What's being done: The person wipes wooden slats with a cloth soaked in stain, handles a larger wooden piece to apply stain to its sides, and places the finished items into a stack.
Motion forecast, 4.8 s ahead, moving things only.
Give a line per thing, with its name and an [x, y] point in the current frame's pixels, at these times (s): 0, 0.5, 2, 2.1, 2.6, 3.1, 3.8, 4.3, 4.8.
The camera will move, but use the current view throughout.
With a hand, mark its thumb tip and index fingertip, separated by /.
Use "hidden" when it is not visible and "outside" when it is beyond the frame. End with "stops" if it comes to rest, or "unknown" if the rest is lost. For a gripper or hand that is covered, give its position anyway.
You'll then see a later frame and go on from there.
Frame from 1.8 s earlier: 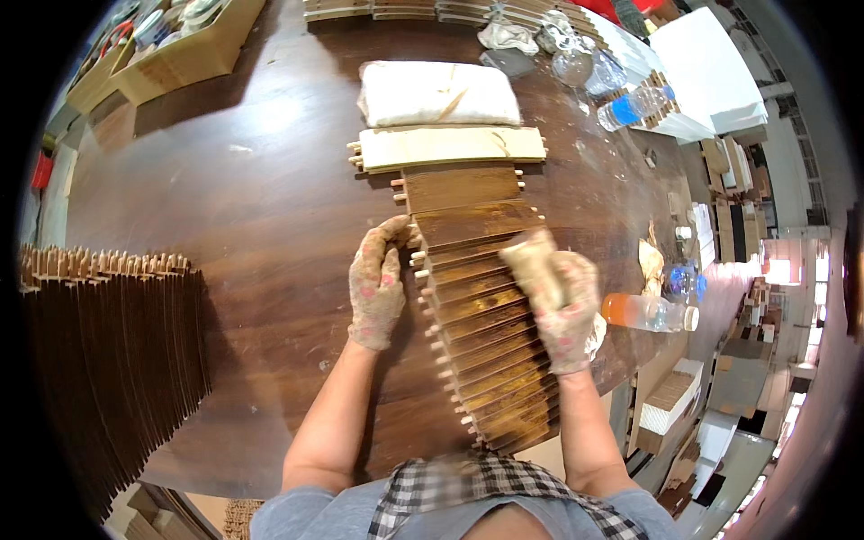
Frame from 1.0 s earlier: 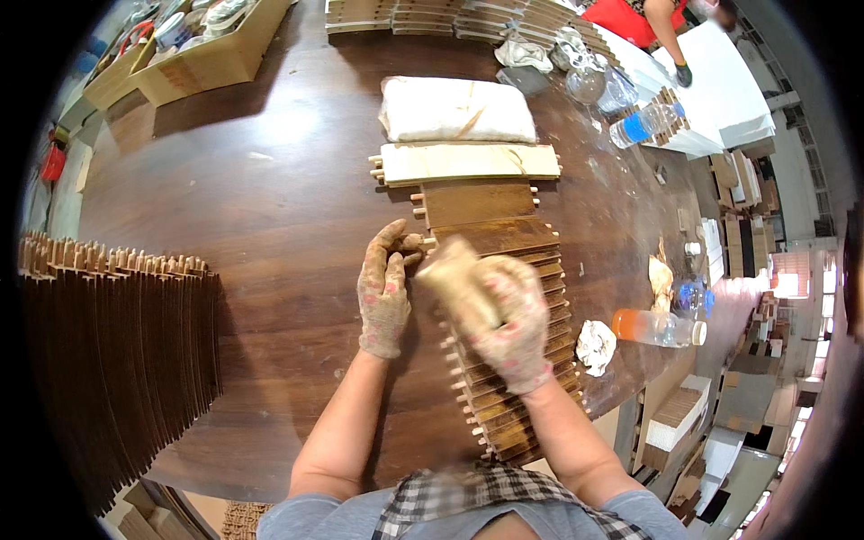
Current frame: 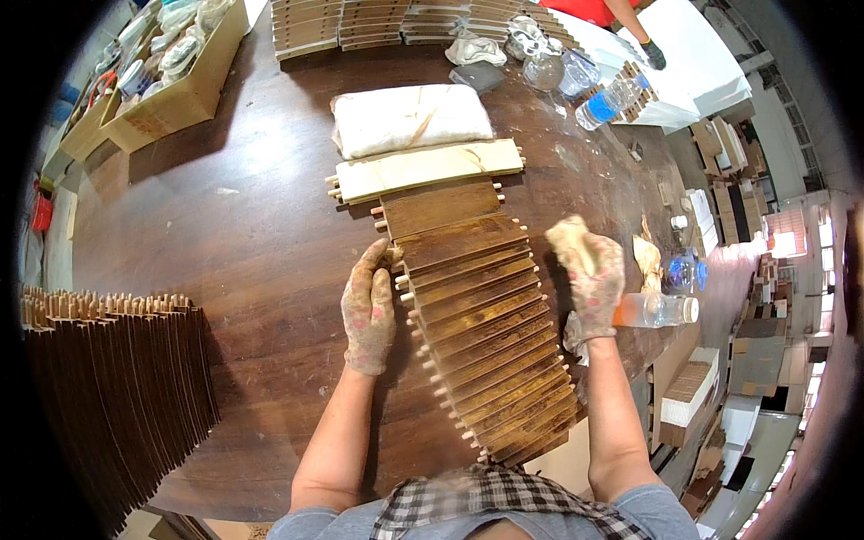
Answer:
tan stain-soaked pad: [572, 246] [429, 279] [678, 336] [680, 316] [681, 311] [689, 320] stops
crumpled white cloth: [574, 337] [574, 337] [574, 337] [574, 337] [574, 337] [574, 337] [574, 337] [555, 315] [419, 245]
batch of brown wooden slats: [483, 331] [483, 331] [483, 331] [483, 331] [483, 331] [479, 340] [480, 349] [479, 334] [479, 334]
left hand: [380, 272]/[382, 241] [340, 272]/[349, 234] [338, 237]/[342, 216] [327, 239]/[333, 218] [331, 242]/[337, 226] [351, 242]/[354, 223] [365, 418]/[351, 391] [367, 349]/[357, 324] [399, 256]/[396, 218]
right hand: [570, 253]/[586, 238] [422, 305]/[434, 270] [676, 342]/[682, 338] [678, 322]/[687, 317] [677, 324]/[687, 316] [543, 426]/[578, 389] [541, 426]/[557, 406] [550, 321]/[554, 301] [421, 243]/[430, 230]

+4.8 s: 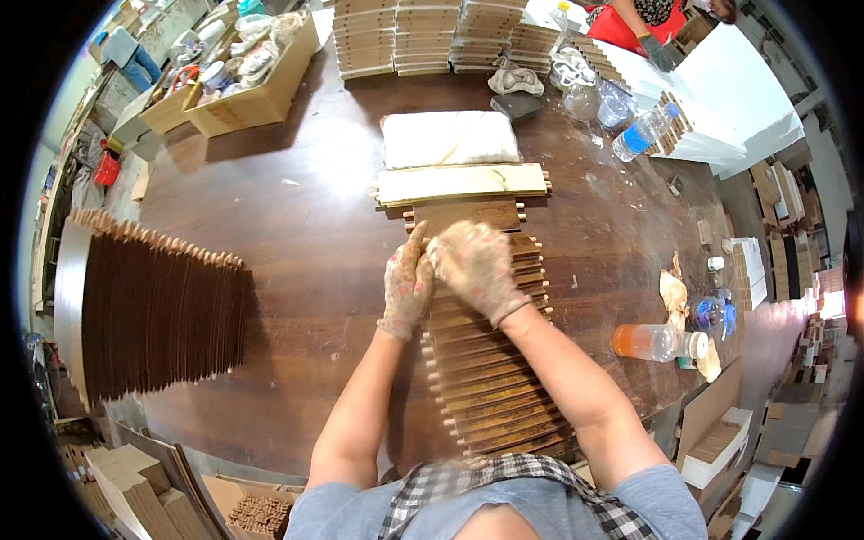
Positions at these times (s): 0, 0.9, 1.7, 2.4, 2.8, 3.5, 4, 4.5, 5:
crumpled white cloth: [439, 248] [555, 248] [541, 290] [585, 299] [561, 320] [514, 364] [519, 396] [526, 412] [527, 426]
left hand: [422, 257]/[422, 223] [446, 268]/[446, 252] [497, 335]/[473, 272] [511, 373]/[485, 296] [507, 395]/[488, 317] [509, 438]/[500, 368] [517, 449]/[526, 396] [516, 442]/[514, 381] [518, 445]/[514, 381]
right hand: [440, 246]/[450, 237] [563, 252]/[562, 240] [542, 301]/[549, 288] [578, 312]/[590, 292] [564, 332]/[570, 316] [535, 385]/[533, 366] [536, 413]/[538, 395] [544, 429]/[542, 414] [537, 433]/[535, 425]

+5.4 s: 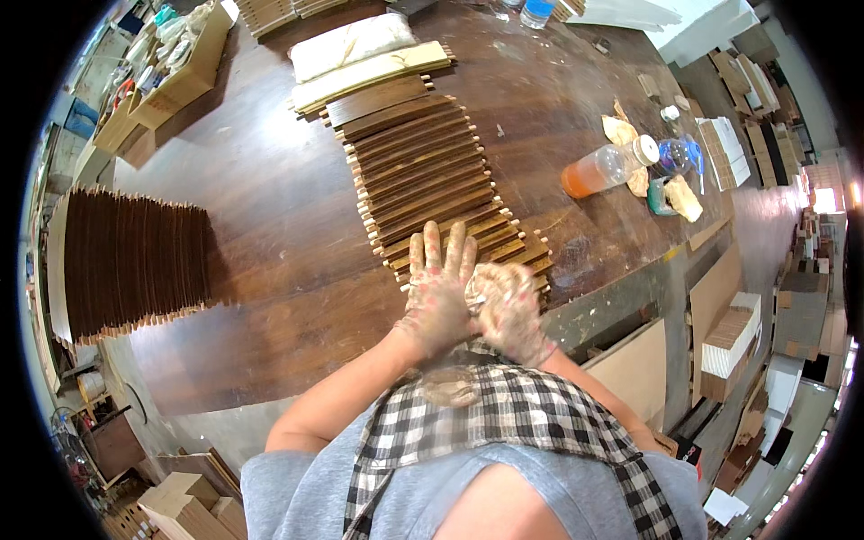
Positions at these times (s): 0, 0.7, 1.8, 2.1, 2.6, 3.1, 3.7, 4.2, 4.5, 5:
crumpled white cloth: [481, 285] [468, 283] [366, 313] [340, 321] [459, 235] [393, 187] [313, 227] [389, 204] [321, 211] [285, 203]
left hand: [487, 314]/[467, 237] [468, 290]/[464, 253] [467, 313]/[473, 302] [363, 326]/[344, 293] [452, 253]/[453, 230] [400, 196]/[388, 166] [325, 224]/[309, 211] [390, 218]/[380, 193] [326, 212]/[313, 193] [294, 195]/[268, 184]
right hand: [500, 294]/[492, 275] [503, 299]/[494, 247] [517, 281]/[497, 244] [506, 305]/[499, 245] [466, 274]/[461, 198] [459, 178]/[448, 143] [435, 191]/[427, 148] [414, 172]/[404, 144] stops

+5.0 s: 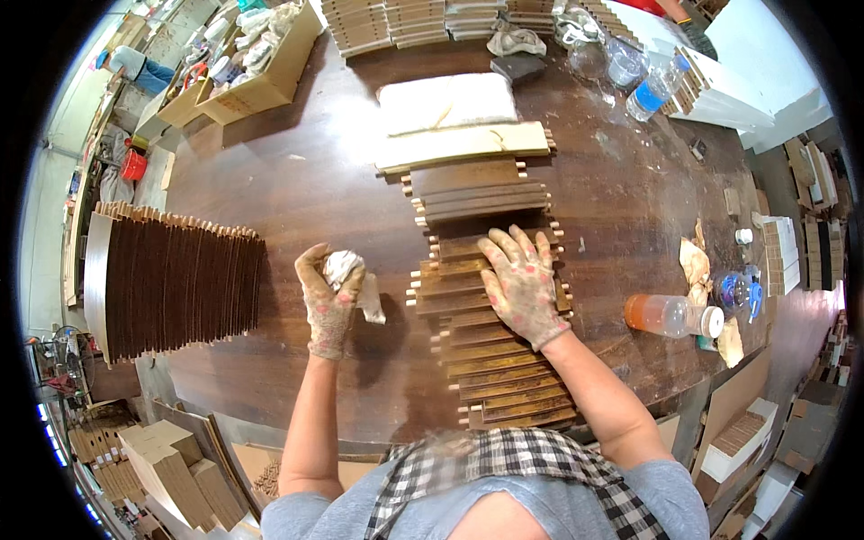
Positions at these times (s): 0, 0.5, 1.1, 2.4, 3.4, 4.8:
crumpled white cloth: [350, 277] [484, 221] [424, 211] [410, 230] [301, 292] [301, 292]
batch of brown wooden slats: [486, 304] [495, 306] [486, 303] [490, 301] [507, 322] [494, 286]
left hand: [359, 265]/[334, 246] [492, 222]/[478, 192] [438, 205]/[420, 179] [420, 234]/[406, 203] [424, 266]/[408, 226] [478, 206]/[471, 181]
right hand: [486, 270]/[488, 239] [502, 231]/[501, 206] [495, 229]/[496, 209] [494, 223]/[497, 206] [622, 397]/[613, 394] [546, 356]/[538, 350]

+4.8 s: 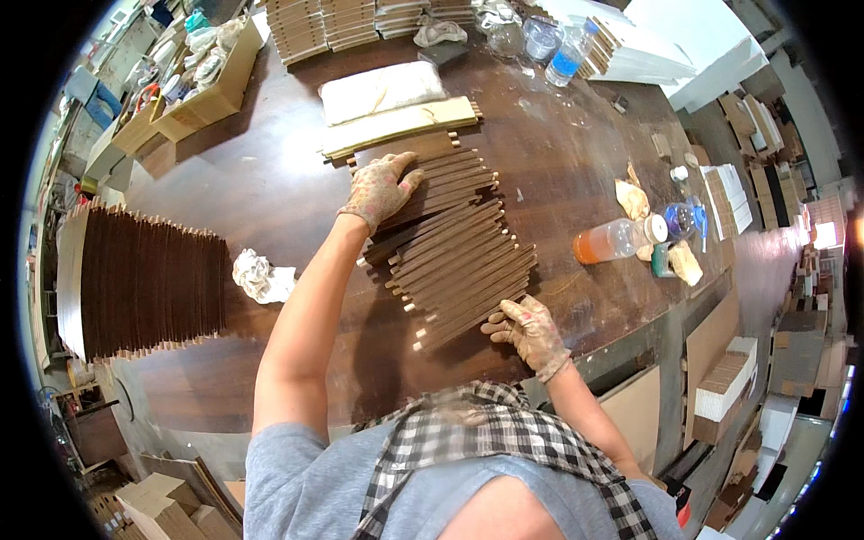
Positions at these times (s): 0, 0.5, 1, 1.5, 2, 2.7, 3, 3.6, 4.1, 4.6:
crumpled white cloth: [262, 277] [262, 277] [262, 277] [262, 277] [262, 277] [262, 277] [268, 280] [560, 295] [521, 317] [657, 219]
batch of brown wooden slats: [445, 246] [446, 251] [444, 250] [450, 263] [447, 261] [448, 253] stops
left hand: [419, 176]/[410, 157] [431, 184]/[417, 173] [341, 215]/[346, 193] [385, 208]/[377, 186] [382, 242]/[361, 210] [365, 304]/[324, 272] [263, 282]/[241, 257] [511, 326]/[511, 283] [527, 327]/[518, 303] [516, 326]/[525, 300]
right hand: [507, 303]/[499, 300] [497, 314]/[475, 335] [568, 234]/[548, 224] [489, 198]/[485, 174] [524, 220]/[510, 195] [552, 279]/[535, 257] [560, 284]/[547, 260] [566, 296]/[577, 260] [528, 329]/[519, 284] [657, 220]/[666, 198]

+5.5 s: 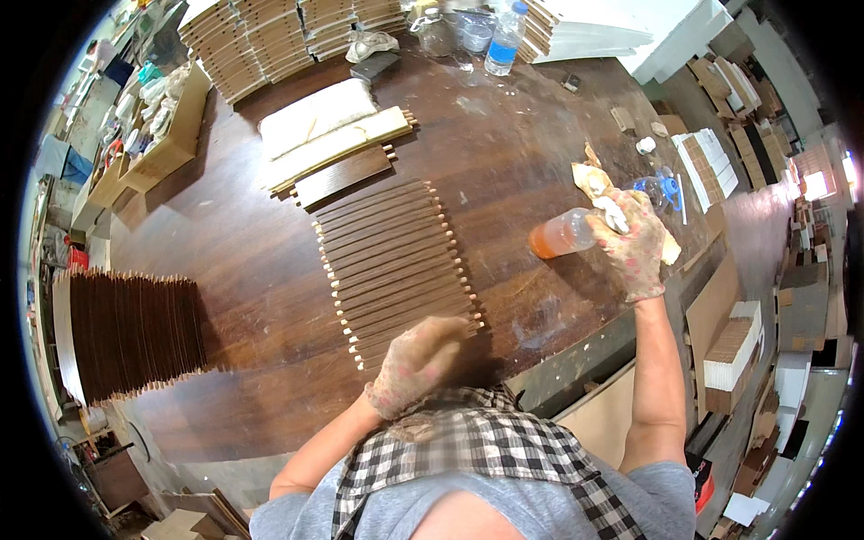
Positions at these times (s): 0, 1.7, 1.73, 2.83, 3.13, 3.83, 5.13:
crumpled white cloth: [612, 213] [427, 272] [431, 269] [435, 262] [467, 242] [480, 245] [516, 257]
plastic bottle of orange liquid: [571, 232] [572, 186] stops
left hand: [456, 348]/[463, 325] [430, 358]/[414, 294] [429, 359]/[414, 294] [429, 355]/[413, 289] [429, 344]/[412, 286] unknown
right hand: [595, 220]/[609, 190] [428, 289]/[426, 276] [433, 286]/[431, 273] [436, 275]/[437, 264] [468, 252]/[471, 242] [479, 252]/[477, 244] [512, 255]/[520, 250]

